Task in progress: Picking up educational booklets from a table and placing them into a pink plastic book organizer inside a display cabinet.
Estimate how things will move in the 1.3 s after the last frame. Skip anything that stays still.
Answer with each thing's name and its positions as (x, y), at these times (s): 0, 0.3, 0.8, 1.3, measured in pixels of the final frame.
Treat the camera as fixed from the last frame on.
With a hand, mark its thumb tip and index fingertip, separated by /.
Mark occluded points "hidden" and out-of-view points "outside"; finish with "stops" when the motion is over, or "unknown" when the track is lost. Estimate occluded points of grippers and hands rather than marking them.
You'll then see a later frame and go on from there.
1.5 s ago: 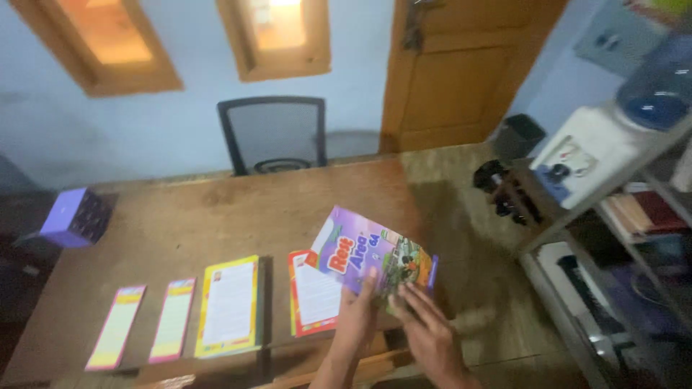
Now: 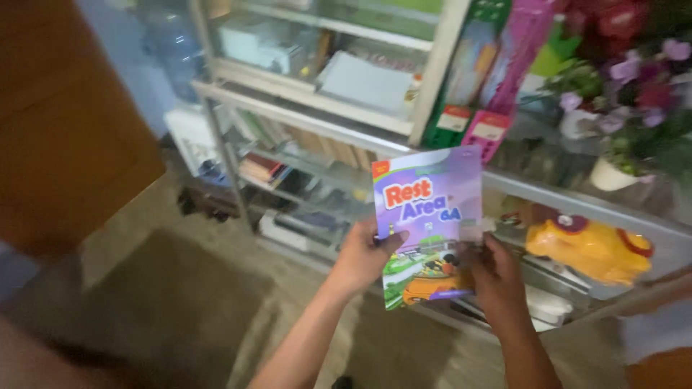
purple Rest Area booklet: (428, 225) (440, 142) (463, 72) (534, 9)
left hand: (408, 240)/(413, 234) (418, 155)/(421, 151) (445, 90)/(449, 86) (518, 40)/(519, 37)
right hand: (464, 251)/(460, 240) (466, 172)/(482, 143) (472, 97)/(494, 49) (529, 20)/outside

